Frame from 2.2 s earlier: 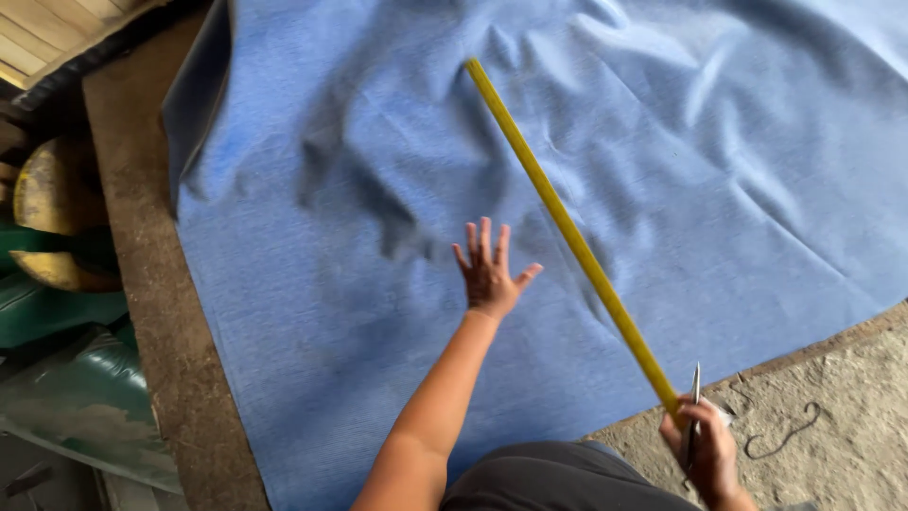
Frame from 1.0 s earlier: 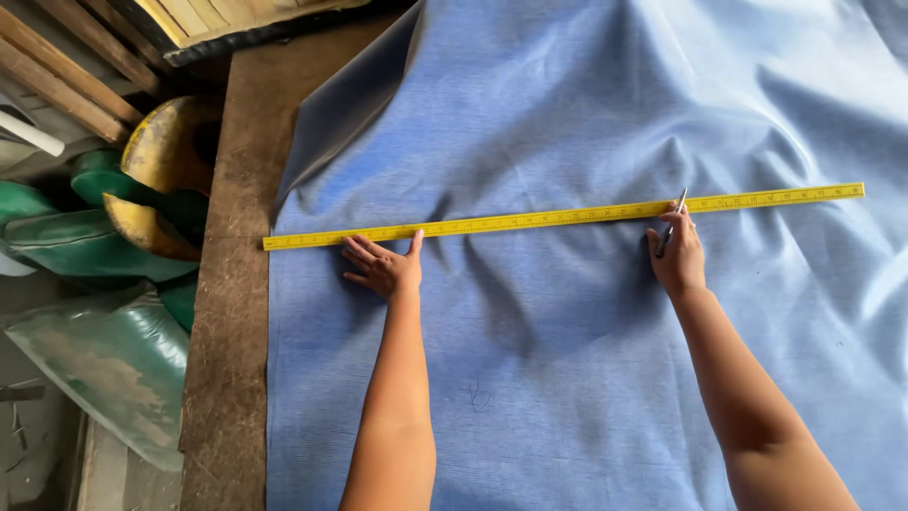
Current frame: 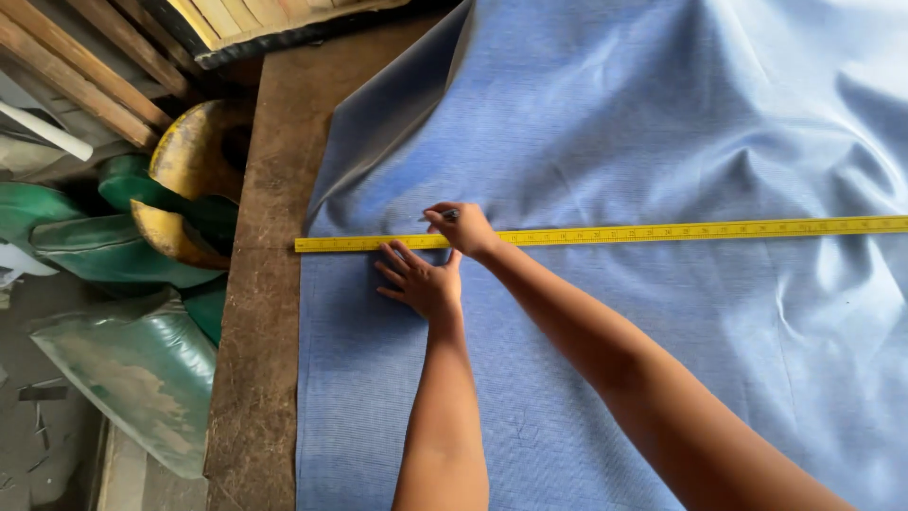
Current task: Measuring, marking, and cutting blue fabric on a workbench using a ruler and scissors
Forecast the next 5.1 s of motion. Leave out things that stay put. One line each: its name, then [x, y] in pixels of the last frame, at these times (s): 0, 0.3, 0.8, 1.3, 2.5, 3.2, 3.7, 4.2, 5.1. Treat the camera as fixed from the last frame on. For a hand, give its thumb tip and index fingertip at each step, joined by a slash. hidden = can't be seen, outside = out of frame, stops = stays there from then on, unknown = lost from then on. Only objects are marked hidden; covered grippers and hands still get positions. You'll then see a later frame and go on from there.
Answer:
long yellow ruler: [610, 234] [621, 237] [608, 243] [776, 442] outside stops
silver and black pen: [448, 216] [491, 221] [723, 224] outside outside outside stops
left hand: [459, 252]/[395, 244] [460, 251]/[395, 248] [454, 252]/[385, 250] outside outside outside outside outside outside
right hand: [428, 216]/[425, 214] [482, 226]/[479, 226] [716, 242]/[709, 224] outside outside outside unknown

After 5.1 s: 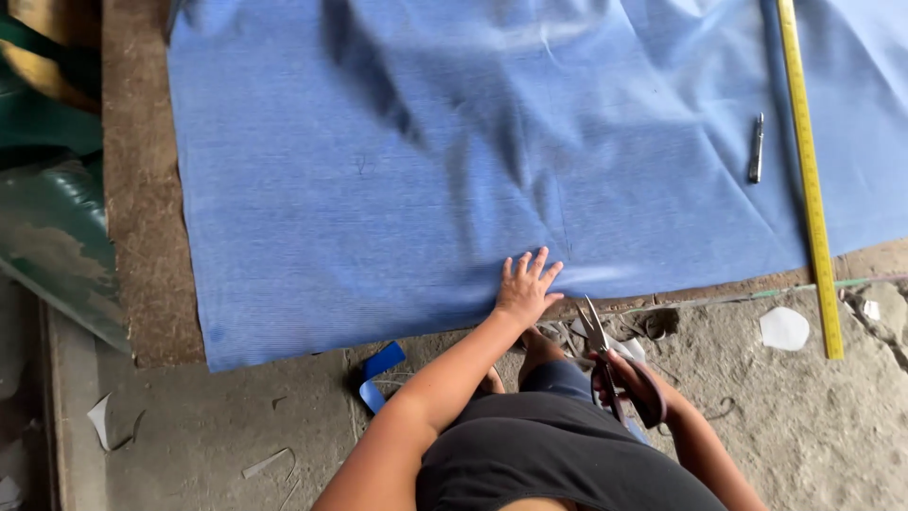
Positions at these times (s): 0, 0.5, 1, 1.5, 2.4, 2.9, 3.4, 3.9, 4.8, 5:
large scissors with dark handles: [610, 363] [607, 338] [599, 333] [590, 294] [568, 186] [556, 129] [545, 75] [537, 26] [573, 21] [606, 79]
large blue fabric sheet: [525, 149] [526, 145] [525, 152] [533, 150] [536, 104] [533, 70] [528, 31] outside [509, 4] [528, 70]
left hand: [564, 294]/[561, 262] [578, 303]/[570, 307] [571, 302]/[566, 309] [572, 299]/[569, 306] [559, 308]/[559, 308] [540, 308]/[543, 303] [519, 308]/[520, 301] [507, 308]/[510, 302] [493, 319]/[497, 312] [478, 387]/[484, 381]
right hand: [609, 350]/[582, 357] [589, 330]/[586, 327] [583, 332]/[582, 334] [575, 286]/[577, 296] [552, 168]/[559, 184] [542, 111]/[551, 143] [530, 60]/[544, 98] [519, 6]/[535, 46] [546, 13]/[571, 61] [580, 94]/[602, 110]

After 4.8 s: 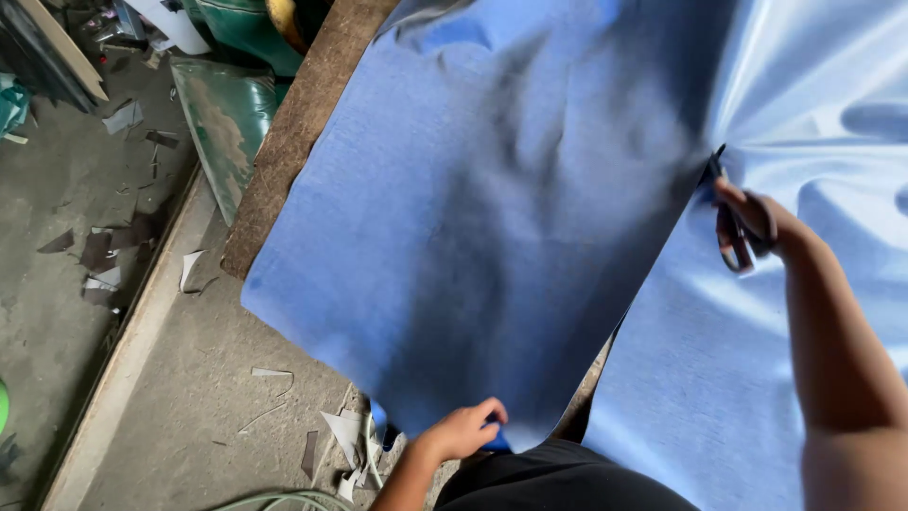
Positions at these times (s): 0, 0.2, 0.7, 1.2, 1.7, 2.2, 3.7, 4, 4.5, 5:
large scissors with dark handles: [733, 213] [735, 287] [742, 281] [738, 275] [727, 281] [652, 267] [445, 158] [406, 134] [389, 104] [415, 71]
large blue fabric sheet: [695, 128] [681, 193] [686, 191] [688, 199] [680, 193] [670, 180] hidden hidden [676, 293] [676, 293]
left hand: [495, 427]/[504, 421] [452, 467]/[461, 464] [632, 306]/[607, 300] [642, 285]/[642, 280] [639, 293]/[639, 293] [639, 317]/[639, 316] unknown
right hand: [715, 178]/[717, 232] [706, 272]/[721, 298] [712, 284]/[717, 295] [707, 287]/[699, 281] [694, 286]/[718, 298] [623, 270]/[645, 281] [418, 158]/[446, 169] [375, 132]/[410, 147] [352, 100]/[384, 111] [405, 63]/[404, 55]

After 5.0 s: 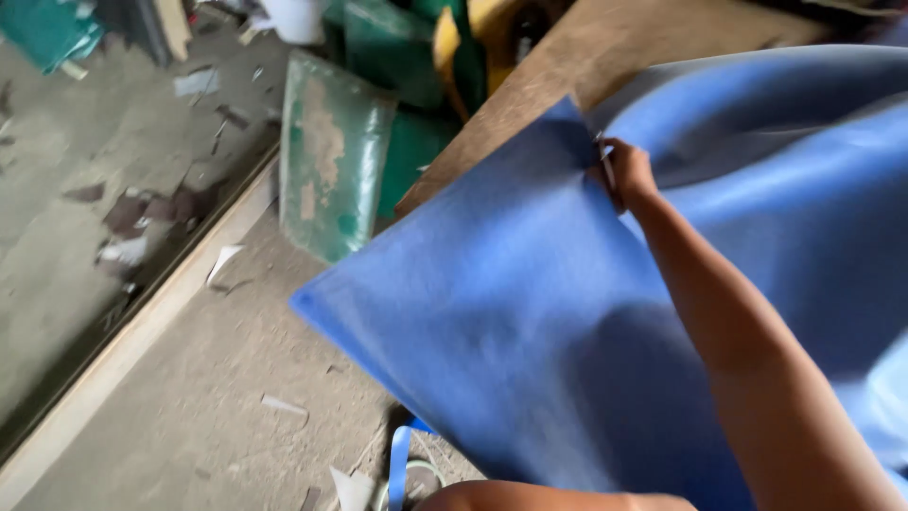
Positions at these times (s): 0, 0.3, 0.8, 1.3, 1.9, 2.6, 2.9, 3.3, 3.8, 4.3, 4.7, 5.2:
large scissors with dark handles: [607, 165] outside outside outside outside outside outside outside outside outside outside [632, 487]
square blue fabric piece: [518, 312] [666, 234] [610, 296] [557, 269] [550, 270] [538, 272] [540, 278] [541, 279] [536, 295] [530, 304] [526, 307] [519, 315]
right hand: [601, 154]/[597, 145] outside outside [603, 496]/[620, 497] outside outside outside outside outside [607, 499]/outside [623, 481]/[610, 503] [634, 449]/[626, 472]

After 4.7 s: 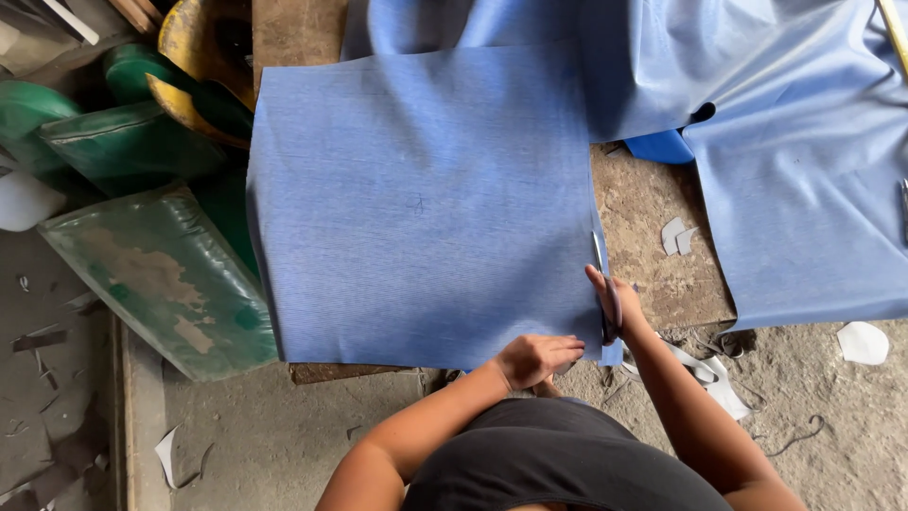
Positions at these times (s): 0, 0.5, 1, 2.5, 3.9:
large scissors with dark handles: [604, 288] [598, 266] [595, 251] [635, 215] [645, 225]
square blue fabric piece: [426, 209] [426, 217] [427, 223] [424, 258] [406, 263]
left hand: [576, 367]/[586, 355] [558, 368]/[566, 368] [543, 379]/[552, 377] [397, 413]/[410, 409] [321, 455]/[325, 443]
right hand: [586, 261]/[595, 286] [575, 238]/[587, 261] [578, 224]/[586, 249] [614, 247]/[632, 212] [451, 188]/[465, 155]

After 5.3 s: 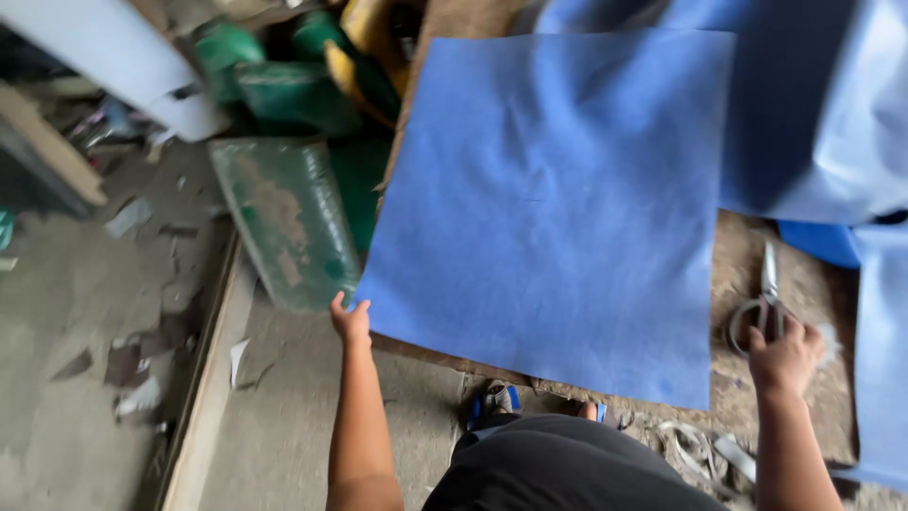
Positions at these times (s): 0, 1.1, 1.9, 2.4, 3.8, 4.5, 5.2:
large scissors with dark handles: [766, 305] [690, 478] [680, 440] [680, 401] [688, 329] [681, 308] [752, 275]
square blue fabric piece: [553, 213] [542, 197] [532, 195] [542, 198] [540, 215] [528, 224] [533, 227]
left hand: [368, 296]/[339, 286] [646, 398]/[661, 365] [646, 384]/[656, 383] [641, 395]/[650, 395] [600, 397]/[604, 397] [559, 403]/[563, 411] [516, 401]/[526, 408]
right hand: [751, 327]/[788, 308] [674, 456]/[663, 472] [674, 414]/[661, 432] [663, 376]/[653, 402] [676, 294]/[670, 315] [668, 268]/[661, 296] [736, 260]/[747, 284]

